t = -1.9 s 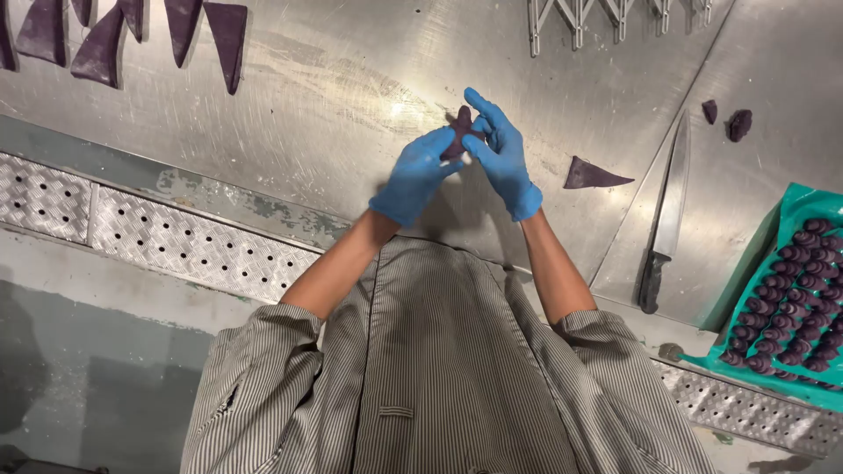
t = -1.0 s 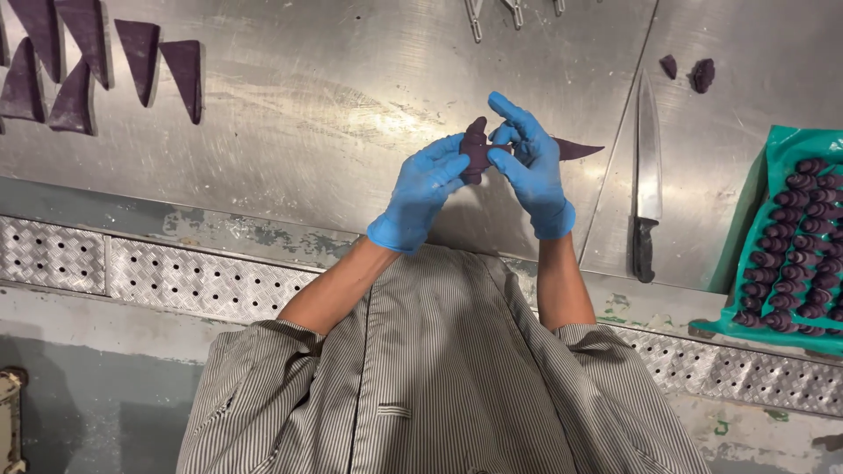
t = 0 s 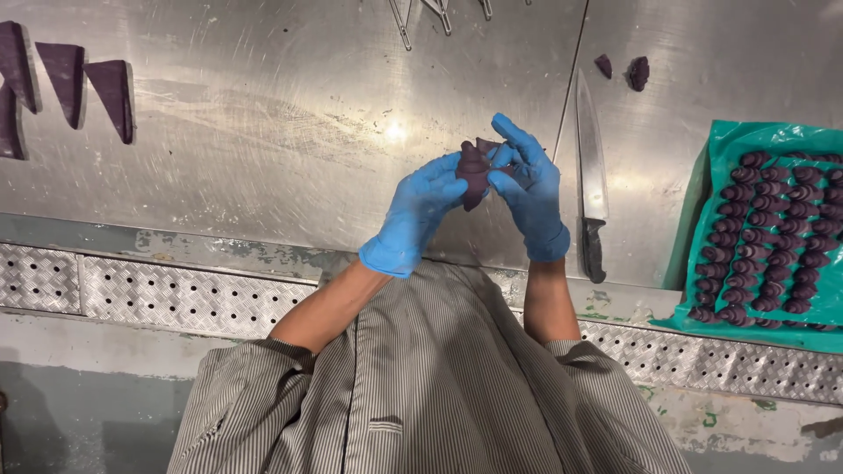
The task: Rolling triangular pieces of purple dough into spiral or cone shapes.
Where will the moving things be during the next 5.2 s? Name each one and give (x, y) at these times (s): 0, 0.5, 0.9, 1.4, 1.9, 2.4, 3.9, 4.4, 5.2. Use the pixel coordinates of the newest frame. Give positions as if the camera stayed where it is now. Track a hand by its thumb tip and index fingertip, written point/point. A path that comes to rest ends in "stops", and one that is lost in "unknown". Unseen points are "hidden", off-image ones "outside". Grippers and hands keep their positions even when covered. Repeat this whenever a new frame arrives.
purple dough spiral: (473, 174) (474, 173) (479, 179) (483, 206) (588, 233) (747, 247) (746, 249) outside hidden
purple dough piece: (487, 146) (487, 146) (487, 146) (487, 146) (487, 146) (487, 146) (459, 144) (539, 149) (464, 153)
left hand: (460, 183)/(471, 156) (463, 188)/(480, 164) (471, 194)/(490, 175) (464, 211)/(481, 184) (534, 226)/(546, 196) (659, 227)/(668, 218) (395, 149)/(401, 126) (473, 158)/(472, 134) (445, 191)/(437, 182)
right hand: (492, 174)/(500, 122) (487, 184)/(501, 131) (491, 190)/(509, 142) (493, 205)/(517, 164) (558, 230)/(592, 197) (661, 239)/(672, 208) (738, 256)/(723, 270) (559, 176)/(537, 172) (460, 147)/(451, 143)

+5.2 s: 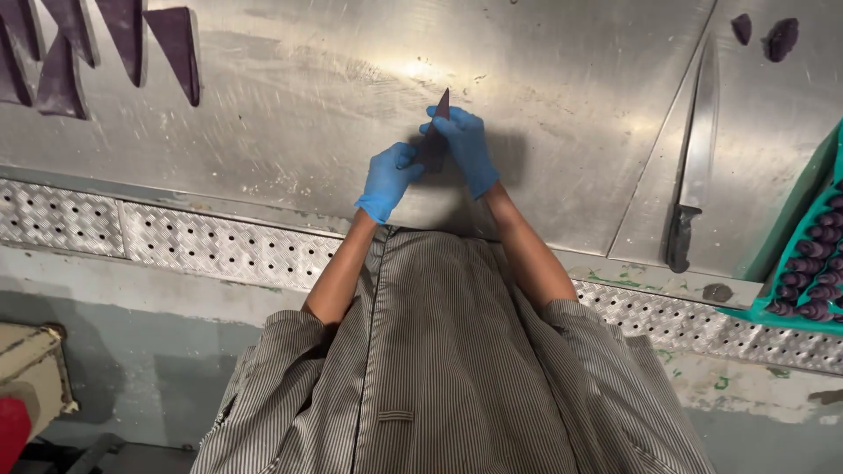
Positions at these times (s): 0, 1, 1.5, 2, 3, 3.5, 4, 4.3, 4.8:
purple dough piece: (436, 132) (433, 105) (439, 87) (439, 90) (441, 98) (440, 90) stops
left hand: (420, 166)/(413, 155) (452, 204)/(439, 154) (459, 196)/(444, 151) (446, 193)/(433, 147) (421, 143)/(416, 136) (422, 126)/(420, 113) (423, 139)/(424, 124) (430, 134)/(427, 124) (430, 124)/(428, 106)
right hand: (438, 119)/(430, 111) (432, 52)/(427, 54) unknown

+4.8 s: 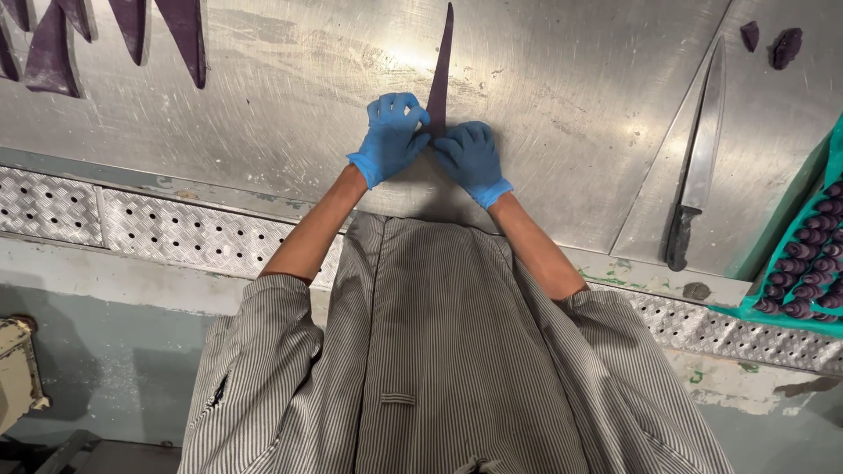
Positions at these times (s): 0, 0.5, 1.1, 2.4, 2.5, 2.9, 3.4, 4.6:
purple dough piece: (439, 103) (439, 103) (439, 101) (440, 107) (439, 108) (445, 103) (478, 164) (646, 307)
left hand: (425, 139)/(425, 122) (424, 142)/(420, 138) (427, 142)/(426, 129) (434, 129)/(436, 110) (435, 130)/(444, 103) (443, 106)/(447, 90) (475, 179)/(489, 156) (649, 334)/(663, 302)
right hand: (436, 154)/(438, 141) (439, 145)/(437, 132) (437, 141)/(437, 125) (438, 128)/(441, 113) (437, 125)/(442, 111) (448, 117)/(476, 60) (492, 190)/(504, 128) (675, 346)/(727, 307)

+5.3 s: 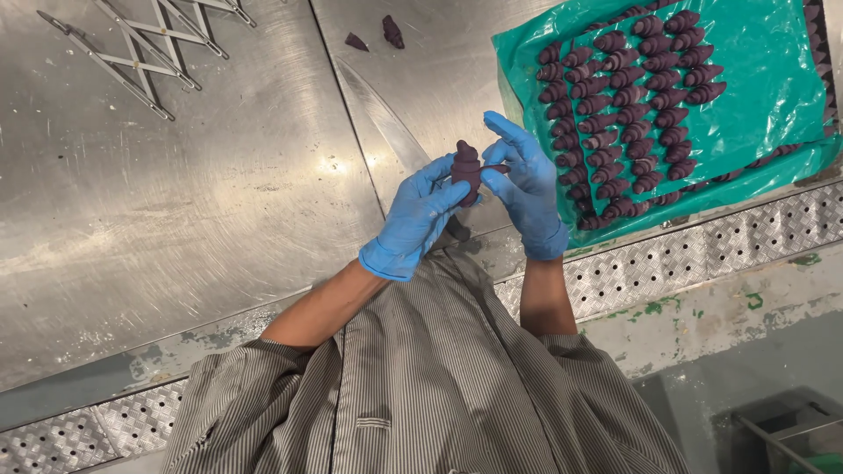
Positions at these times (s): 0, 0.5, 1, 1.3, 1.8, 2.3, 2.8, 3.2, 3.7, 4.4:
purple dough piece: (466, 171) (477, 166) (493, 163) (500, 160) (523, 160) (565, 160) (659, 128) (652, 132) (709, 103) hidden
left hand: (461, 183)/(468, 154) (473, 181)/(479, 154) (483, 179)/(486, 147) (488, 180)/(492, 146) (495, 164)/(513, 150) (533, 153)/(545, 141) (408, 147)/(412, 141) (336, 159)/(343, 156) (197, 214)/(186, 204) (106, 260)/(71, 238)
right hand: (482, 178)/(494, 118) (490, 176)/(504, 118) (506, 176)/(521, 117) (507, 178)/(522, 118) (534, 170)/(543, 120) (562, 176)/(558, 143) (659, 125)/(645, 144) (648, 126)/(643, 151) (628, 124)/(620, 135) (266, 209)/(255, 200)

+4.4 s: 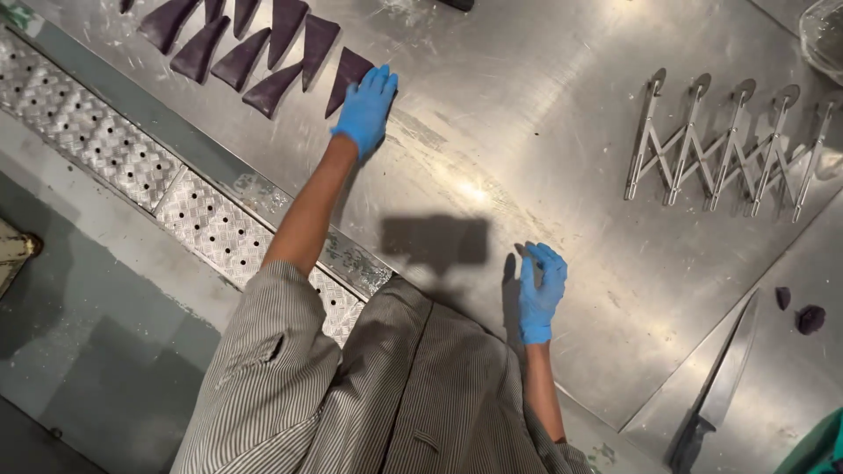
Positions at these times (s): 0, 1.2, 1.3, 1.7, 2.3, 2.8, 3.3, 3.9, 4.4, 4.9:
purple dough triangle: (378, 95) (535, 249) (533, 246) (529, 250) (677, 337) (630, 250) stops
purple dough piece: hidden (552, 260) (550, 261) (524, 253) (520, 272) (529, 248) (515, 230) (526, 207) (538, 186) (525, 199)
left hand: (376, 106)/(390, 71) (556, 280)/(559, 269) (549, 277)/(554, 267) (528, 258)/(534, 254) (517, 258)/(526, 258) (503, 248)/(506, 246) (487, 274)/(485, 268) (519, 289)/(517, 245) (521, 282)/(521, 239) (491, 267)/(495, 237)
right hand: (526, 260)/(531, 249) (563, 285)/(564, 269) (566, 289)/(563, 275) (559, 283)/(545, 276) (666, 343)/(675, 336) (548, 237)/(528, 229) (519, 217)/(510, 213) (542, 171)/(533, 170) (582, 100)/(577, 107) (556, 203)/(565, 191)

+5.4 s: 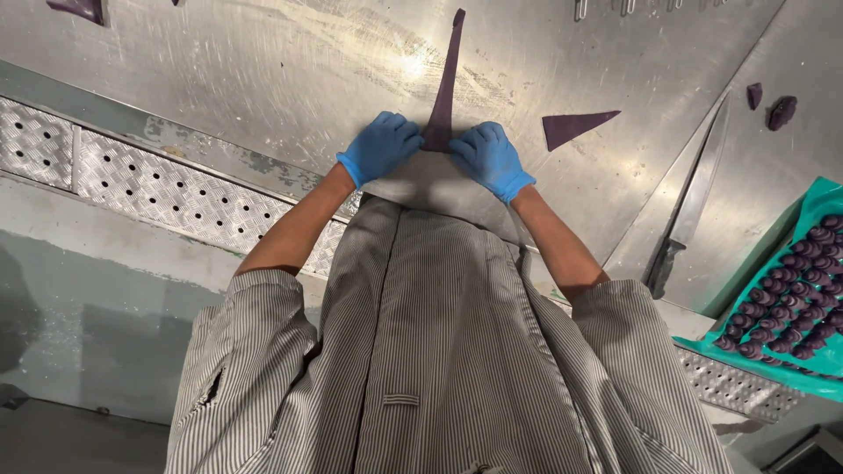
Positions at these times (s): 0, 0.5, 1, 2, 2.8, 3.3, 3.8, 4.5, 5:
purple dough piece: (443, 105) (447, 109) (442, 106) (438, 102) (440, 101) (441, 98) (441, 97) (447, 87) (482, 119)
left hand: (411, 149)/(416, 141) (433, 138)/(430, 126) (422, 153)/(428, 140) (430, 147)/(424, 133) (433, 133)/(429, 122) (436, 126)/(433, 111) (438, 124)/(435, 105) (455, 102)/(450, 89) (465, 126)/(482, 117)
right hand: (456, 157)/(454, 145) (451, 146)/(454, 140) (450, 157)/(447, 138) (444, 140)/(442, 131) (439, 138)/(442, 121) (442, 129)/(444, 108) (443, 124)/(446, 103) (465, 104)/(488, 64) (487, 143)/(488, 82)

